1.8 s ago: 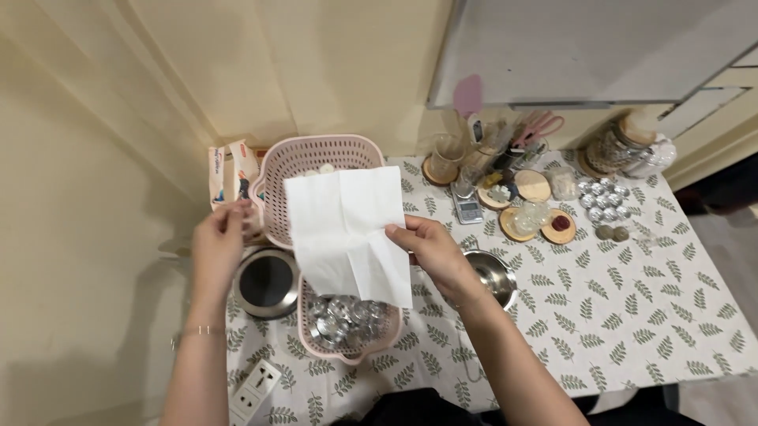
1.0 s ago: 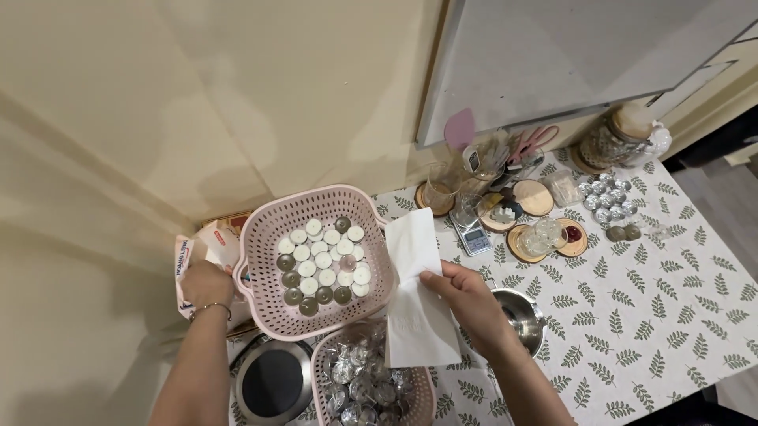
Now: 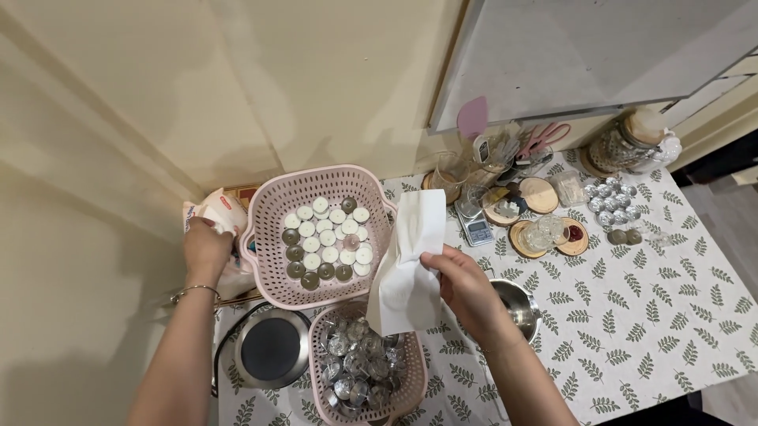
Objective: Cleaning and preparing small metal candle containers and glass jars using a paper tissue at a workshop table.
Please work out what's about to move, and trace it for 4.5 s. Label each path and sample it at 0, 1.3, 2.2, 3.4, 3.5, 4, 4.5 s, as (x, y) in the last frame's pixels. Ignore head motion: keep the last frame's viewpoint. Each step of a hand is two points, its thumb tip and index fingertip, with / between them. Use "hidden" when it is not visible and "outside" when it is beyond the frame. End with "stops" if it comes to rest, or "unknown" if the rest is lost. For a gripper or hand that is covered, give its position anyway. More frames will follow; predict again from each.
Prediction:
crumpled white paper tissue: (409, 263) (401, 274) (406, 282) (410, 283) (413, 280) (418, 280) (431, 279)
flat white paper tissue sheet: hidden (183, 248) (163, 183) (186, 218) (196, 227) (212, 221) (203, 227)
soft plastic tissue pack: (218, 234) (231, 274) stops
left hand: (234, 231)/(212, 227) (138, 255)/(134, 248) (112, 195)/(150, 195) (139, 263)/(160, 242) (149, 274)/(169, 260) (244, 241)/(224, 219) (252, 240)/(231, 216)
right hand: (427, 256)/(416, 258) (420, 264)/(414, 268) (421, 269)/(409, 273) (432, 274)/(425, 274) (435, 272)/(429, 274) (438, 272)/(431, 273) (449, 271)/(438, 270)

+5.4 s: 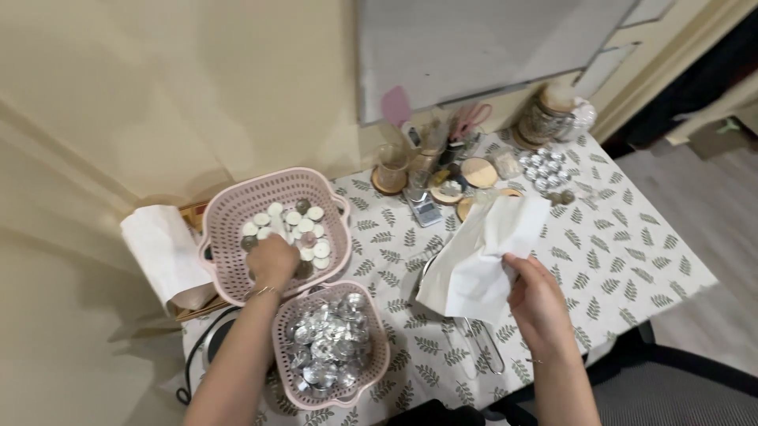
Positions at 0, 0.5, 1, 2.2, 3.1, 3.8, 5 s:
crumpled white paper tissue: (483, 257) (557, 282) (509, 305) (422, 338) (471, 339) (434, 289) (476, 282)
folded white paper tissue: (276, 225) (392, 288) (428, 318) (446, 361) stops
small metal tealight cup: hidden hidden hidden hidden hidden (401, 294) (428, 273)
left hand: (290, 248)/(279, 246) (381, 292)/(383, 278) (425, 296)/(423, 298) (406, 348)/(392, 334) (348, 307)/(346, 302) (404, 320)/(397, 303) (400, 281)/(413, 244)
right hand: (514, 259)/(513, 268) (580, 281)/(564, 277) (533, 288)/(506, 284) (452, 325)/(431, 308) (476, 317)/(462, 306) (416, 291)/(409, 283) (459, 285)/(464, 259)

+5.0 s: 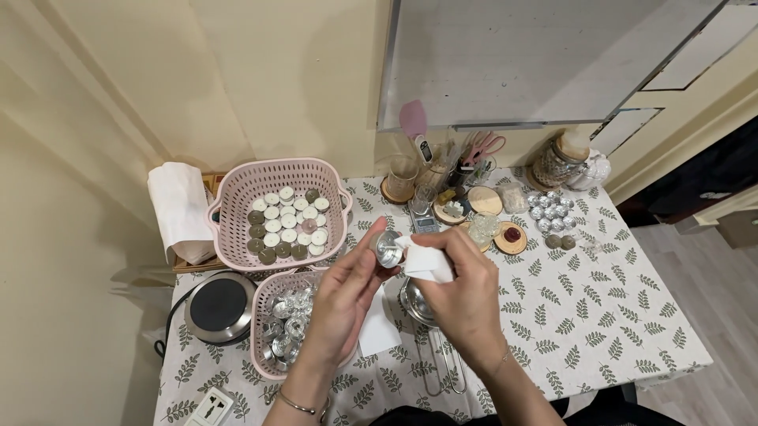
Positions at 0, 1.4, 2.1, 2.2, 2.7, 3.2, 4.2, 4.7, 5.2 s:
crumpled white paper tissue: (426, 263) (413, 285) (418, 285) (416, 284) (415, 273) (414, 266) (401, 265) (365, 228) (374, 249)
small metal tealight cup: (387, 248) (392, 256) (396, 252) (396, 249) (390, 240) (386, 243) (368, 237) (384, 250) (387, 261)
left hand: (361, 250)/(383, 225) (388, 258)/(396, 240) (390, 263)/(398, 231) (386, 255)/(398, 232) (381, 255)/(389, 224) (381, 262)/(385, 233) (343, 238)/(367, 232) (364, 247)/(382, 238) (379, 257)/(388, 247)
right hand: (412, 263)/(419, 241) (401, 290)/(397, 265) (409, 288)/(407, 261) (410, 289)/(409, 258) (412, 277)/(398, 253) (405, 272)/(395, 252) (408, 242)/(400, 212) (424, 242)/(406, 243) (403, 258)/(406, 247)

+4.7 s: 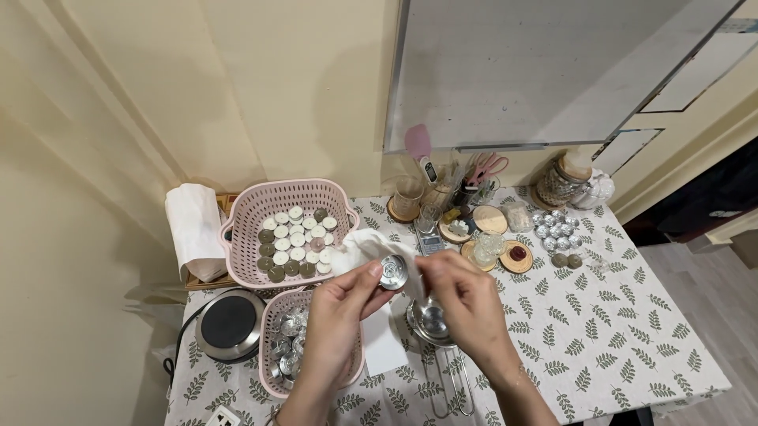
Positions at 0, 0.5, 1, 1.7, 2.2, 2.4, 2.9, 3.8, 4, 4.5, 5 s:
crumpled white paper tissue: (373, 251) (382, 271) (401, 305) (405, 319) (413, 322) (423, 333) (507, 370) hidden hidden hidden hidden
small metal tealight cup: (392, 272) (396, 283) (400, 279) (396, 280) (415, 280) (425, 282) (504, 290) (514, 301) (500, 299) stops
left hand: (373, 269)/(390, 261) (387, 279)/(396, 269) (398, 296)/(402, 265) (379, 291)/(383, 261) (385, 288)/(398, 268) (393, 288)/(408, 270) (473, 295)/(482, 274) (451, 314)/(426, 291) (410, 321)/(378, 299) (371, 319)/(343, 296) (346, 322)/(315, 302)
right hand: (430, 264)/(413, 265) (410, 279)/(413, 269) (414, 278)/(417, 280) (439, 293)/(433, 279) (421, 307)/(436, 265) (433, 300)/(431, 280) (501, 330)/(501, 305) (494, 312)/(504, 293) (482, 308)/(494, 290) (476, 308)/(499, 290) (476, 312)/(494, 293)

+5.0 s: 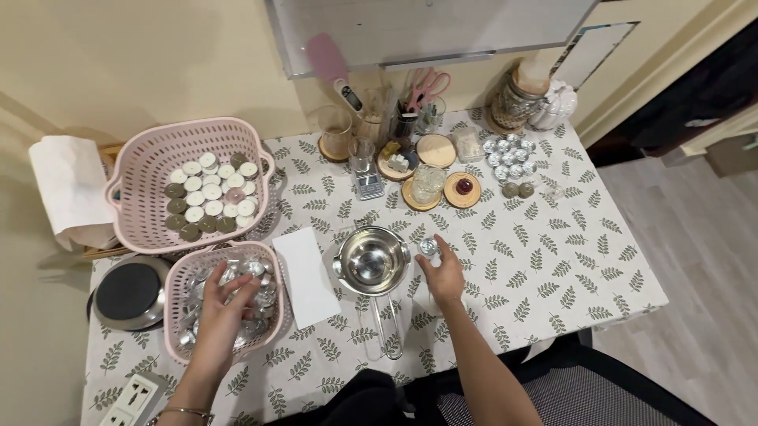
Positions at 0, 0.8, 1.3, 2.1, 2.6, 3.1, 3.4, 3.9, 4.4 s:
crumpled white paper tissue: hidden (432, 310) (445, 293) (445, 293) (445, 293) (445, 293) (445, 293) (373, 263) (319, 263)
small metal tealight cup: (429, 246) (425, 254) (425, 254) (370, 256) (292, 254) (427, 234) (417, 235) stops
small clear tealight cup: hidden hidden hidden hidden (200, 270) (264, 258) (279, 259) (316, 247) (313, 259)
left hand: (254, 286)/(224, 264) (230, 290)/(214, 278) (249, 301)/(229, 285) (217, 287)/(222, 286) (168, 272)/(212, 254) (233, 261)/(268, 237) (254, 260)/(294, 242) (275, 247)/(320, 242) (271, 277)/(307, 259)
right hand: (416, 258)/(437, 236) (459, 282)/(458, 265) (450, 263)/(461, 261) (362, 265)/(385, 244) (302, 267)/(324, 239) (426, 241)/(437, 223) (434, 245)/(463, 225) (363, 251)/(379, 248) (301, 307)/(291, 271)

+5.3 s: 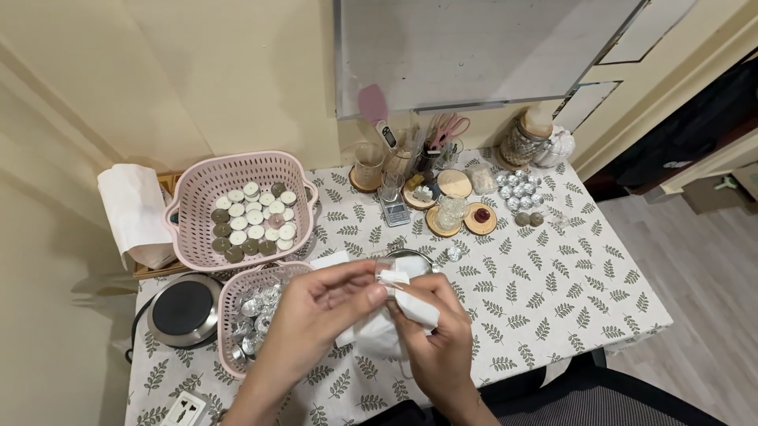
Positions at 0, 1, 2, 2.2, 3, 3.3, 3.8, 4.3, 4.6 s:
crumpled white paper tissue: (397, 312) (469, 340) (468, 324) (485, 330) (402, 312) (362, 296) (363, 308) (384, 336) (381, 325)
small clear tealight cup: (386, 282) (437, 271) (468, 287) stops
small clear tealight cup: hidden hidden hidden hidden (333, 288) (336, 295) (348, 290) (368, 281) (370, 285)
left hand: (378, 294)/(386, 270) (439, 297)/(435, 251) (277, 321)/(263, 310) (281, 309)/(272, 294) (325, 295)/(331, 261) (332, 302)/(349, 275) (337, 303)/(341, 270) (370, 310)/(354, 253) (358, 293)/(368, 266)
right hand: (390, 304)/(391, 288) (458, 281)/(444, 261) (490, 287)/(488, 294) (505, 290)/(499, 289) (399, 283)/(400, 280) (369, 315)/(358, 285) (363, 320)/(351, 298) (388, 299)/(376, 296) (390, 308)/(372, 298)

